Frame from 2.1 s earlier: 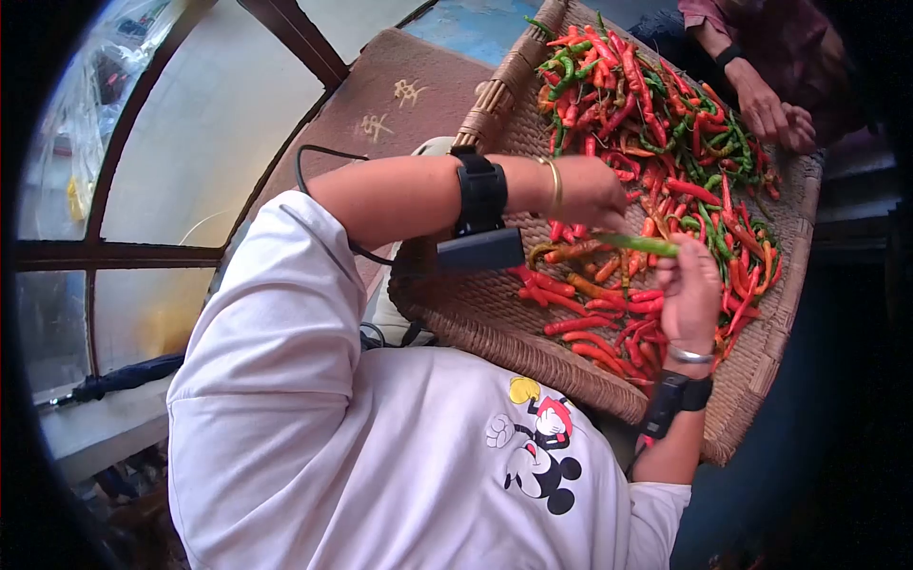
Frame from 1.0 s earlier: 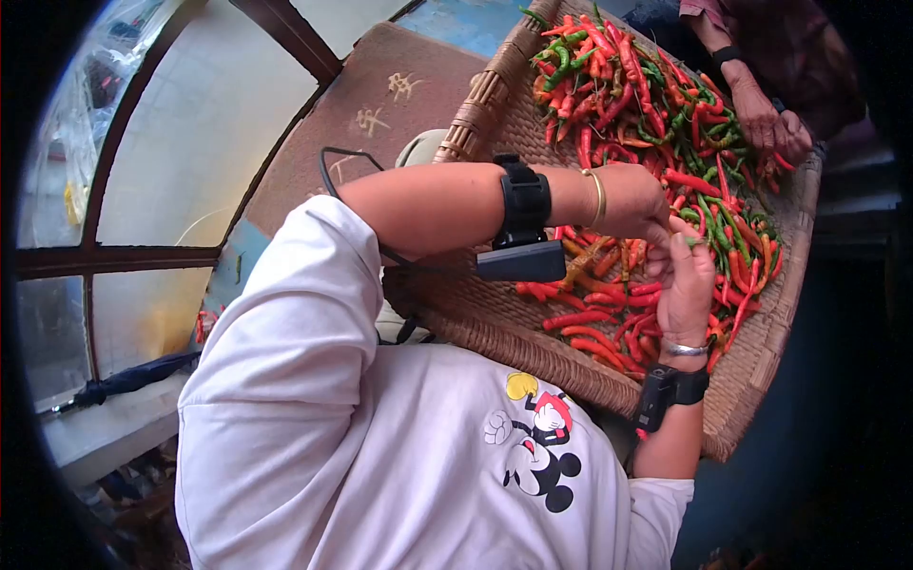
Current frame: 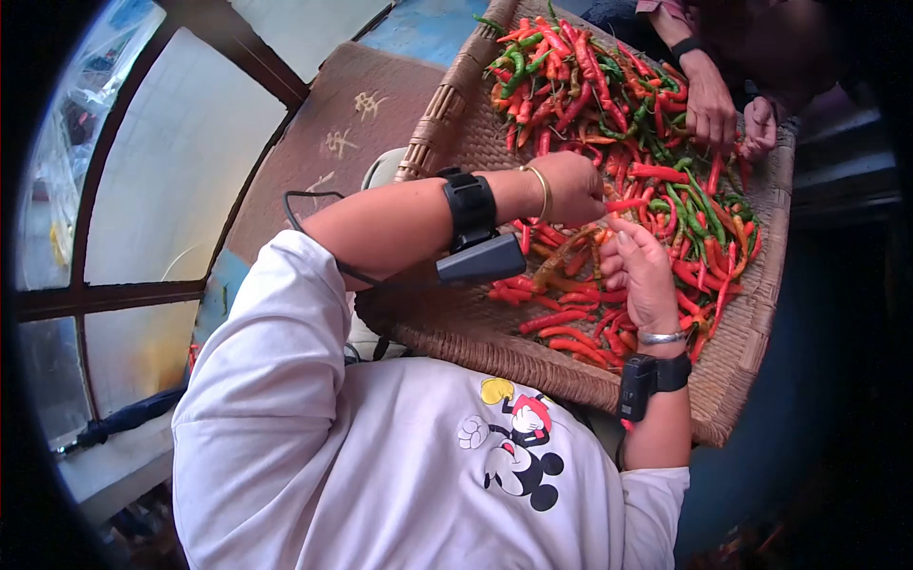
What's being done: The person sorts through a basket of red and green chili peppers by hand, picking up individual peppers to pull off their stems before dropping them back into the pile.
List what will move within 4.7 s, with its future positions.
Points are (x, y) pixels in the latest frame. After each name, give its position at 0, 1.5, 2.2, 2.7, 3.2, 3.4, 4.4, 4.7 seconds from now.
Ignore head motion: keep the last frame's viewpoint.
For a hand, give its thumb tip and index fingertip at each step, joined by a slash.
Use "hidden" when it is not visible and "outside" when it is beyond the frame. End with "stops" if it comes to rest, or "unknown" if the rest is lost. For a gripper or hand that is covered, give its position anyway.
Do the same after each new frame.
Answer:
red chili pepper: (658, 172) (697, 181) hidden hidden hidden hidden hidden hidden
left hand: (601, 212)/(591, 206) (668, 190)/(665, 176) (599, 105)/(604, 70) (602, 151)/(600, 147) (644, 215)/(650, 196) (645, 213)/(647, 192) (610, 149)/(617, 135) (606, 149)/(611, 139)
right hand: (624, 230)/(611, 229) (616, 241)/(600, 236) (599, 246)/(587, 240) (602, 248)/(590, 241) (646, 224)/(636, 219) unknown

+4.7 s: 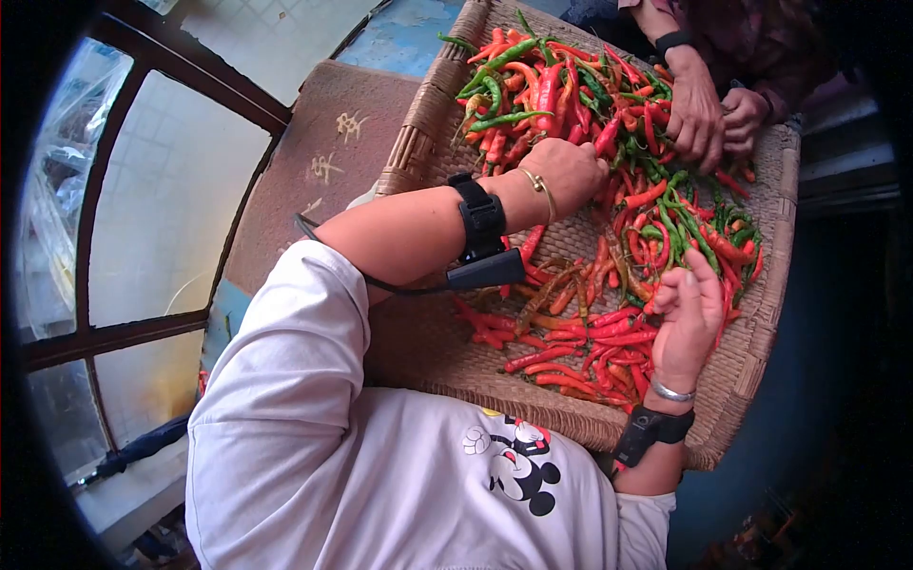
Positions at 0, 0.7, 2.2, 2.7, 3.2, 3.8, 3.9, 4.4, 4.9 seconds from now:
long red chili pepper: (606, 137) (724, 266) hidden hidden hidden hidden hidden hidden hidden
olive green chili pepper: hidden hidden hidden hidden hidden (622, 164) (628, 175) (638, 245) (727, 267)
left hand: (588, 180)/(594, 167) (602, 169)/(599, 156) (588, 182)/(579, 172) (590, 192)/(577, 185) (613, 193)/(610, 182) (602, 206)/(610, 199) (614, 215)/(621, 211) (611, 292)/(632, 286) (577, 176)/(573, 172)
right hand: (691, 274)/(688, 252) (754, 287)/(737, 260) (755, 293)/(736, 257) (660, 271)/(653, 252) (683, 262)/(669, 252) (673, 262)/(652, 245) (669, 262)/(649, 245) (660, 262)/(649, 243) (746, 286)/(724, 261)

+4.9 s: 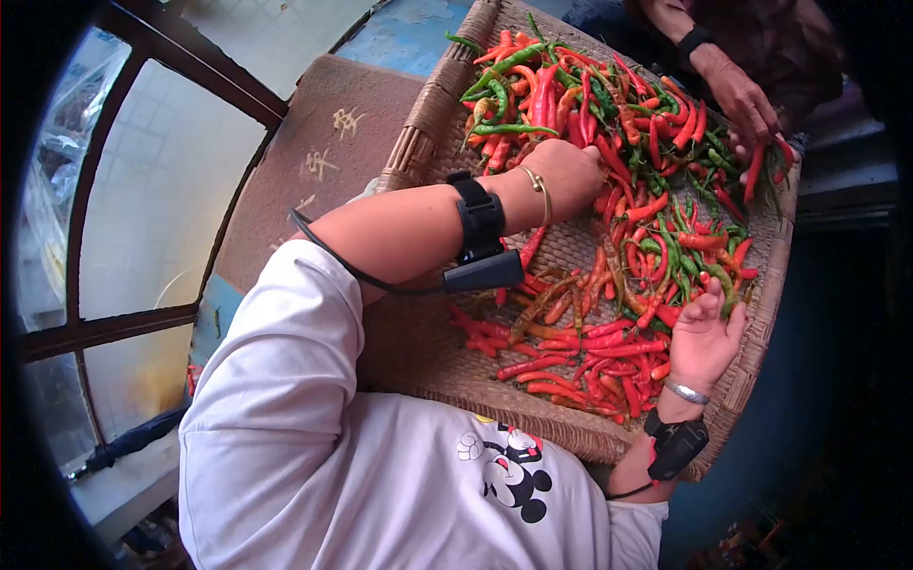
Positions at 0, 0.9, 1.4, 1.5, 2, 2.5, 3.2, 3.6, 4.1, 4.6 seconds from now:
orange chili pepper: hidden hidden (606, 297) (629, 291) hidden hidden hidden hidden hidden hidden
left hand: (579, 188)/(575, 184) (581, 273)/(586, 257) (644, 280)/(635, 264) (639, 255)/(631, 244) (584, 198)/(587, 186) (595, 239)/(601, 219) (608, 245)/(620, 226) (604, 262)/(613, 251) (606, 281)/(594, 267) (629, 216)/(606, 210)
right hand: (742, 305)/(721, 279) (728, 298)/(711, 273) (609, 300)/(609, 281) (619, 295)/(613, 285) (726, 291)/(701, 264) (633, 293)/(616, 280) (754, 306)/(736, 266) (685, 287)/(671, 267) (647, 293)/(649, 276) (632, 302)/(637, 314)

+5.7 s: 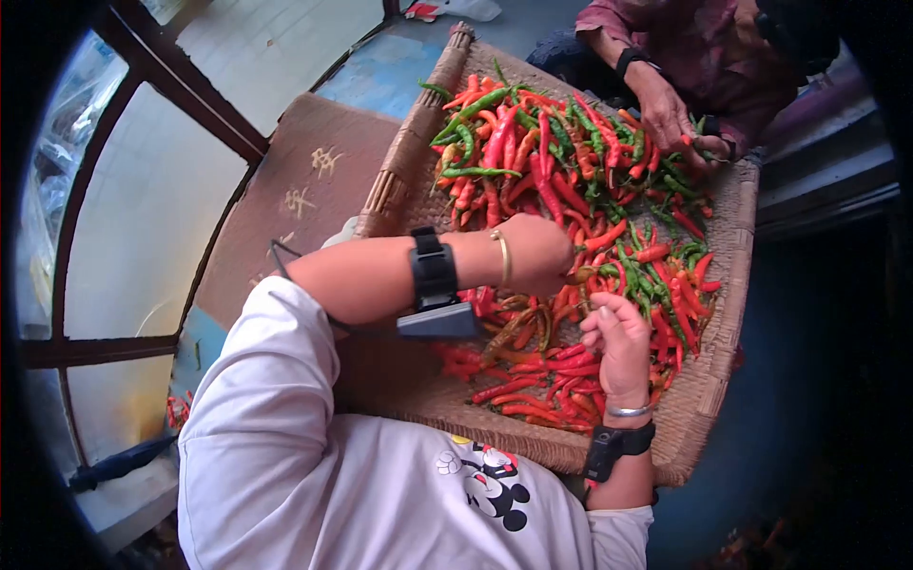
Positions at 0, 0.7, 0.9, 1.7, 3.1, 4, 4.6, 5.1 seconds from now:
thin yellow-orange chili pepper: (582, 291) (640, 299) hidden hidden hidden hidden hidden hidden
orange-red chili pepper: hidden hidden hidden hidden hidden hidden (586, 287) (634, 300)
left hand: (549, 274)/(540, 269) (578, 268)/(571, 252) (548, 222)/(553, 207) (557, 200)/(574, 187) (584, 328)/(599, 309) (588, 325)/(583, 328) (593, 269)/(604, 272) (570, 271)/(577, 259)
right hand: (603, 309)/(595, 298) (675, 304)/(657, 298) (678, 306)/(663, 289) (625, 309)/(612, 296) (642, 303)/(624, 299) (615, 308)/(607, 304) (600, 312)/(608, 288) (658, 300)/(654, 293)

